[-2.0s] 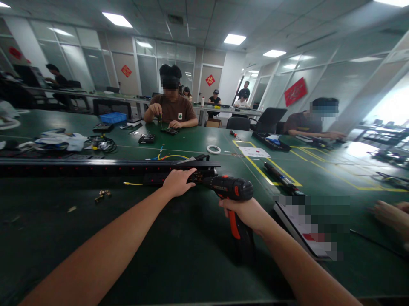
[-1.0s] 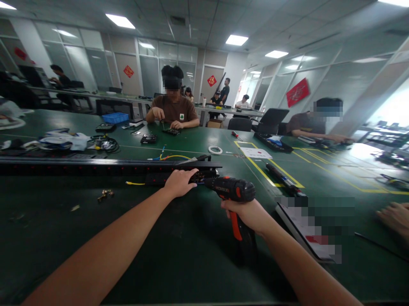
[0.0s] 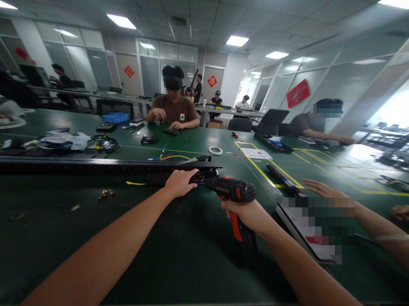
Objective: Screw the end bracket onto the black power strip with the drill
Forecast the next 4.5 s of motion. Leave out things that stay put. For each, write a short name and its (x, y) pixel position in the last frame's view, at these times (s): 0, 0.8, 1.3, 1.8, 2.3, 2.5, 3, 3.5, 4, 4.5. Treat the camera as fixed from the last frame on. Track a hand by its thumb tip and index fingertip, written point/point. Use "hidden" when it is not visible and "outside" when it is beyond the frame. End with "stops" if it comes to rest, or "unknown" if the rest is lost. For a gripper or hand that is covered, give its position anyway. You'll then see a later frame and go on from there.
right hand: (222, 205)/(227, 211) (223, 206)/(225, 210) (222, 205)/(227, 211) (222, 205)/(225, 209) (220, 201)/(222, 202) (222, 197)/(220, 195) (233, 196)/(222, 191) (234, 209)/(224, 195) (232, 212)/(223, 199) (232, 212)/(223, 200)

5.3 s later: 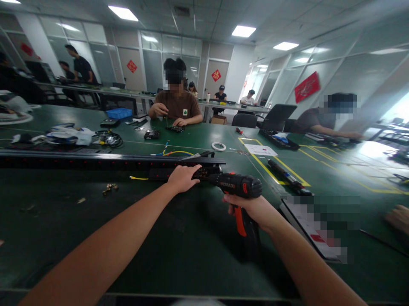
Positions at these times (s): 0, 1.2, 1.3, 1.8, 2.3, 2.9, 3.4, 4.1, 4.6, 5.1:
right hand: (223, 197)/(224, 197) (224, 200)/(228, 205) (225, 200)/(228, 205) (225, 201)/(228, 203) (226, 201)/(229, 205) (227, 200)/(226, 201) (226, 198)/(227, 201) (225, 196)/(226, 198) (226, 197)/(228, 202) (225, 198)/(228, 202)

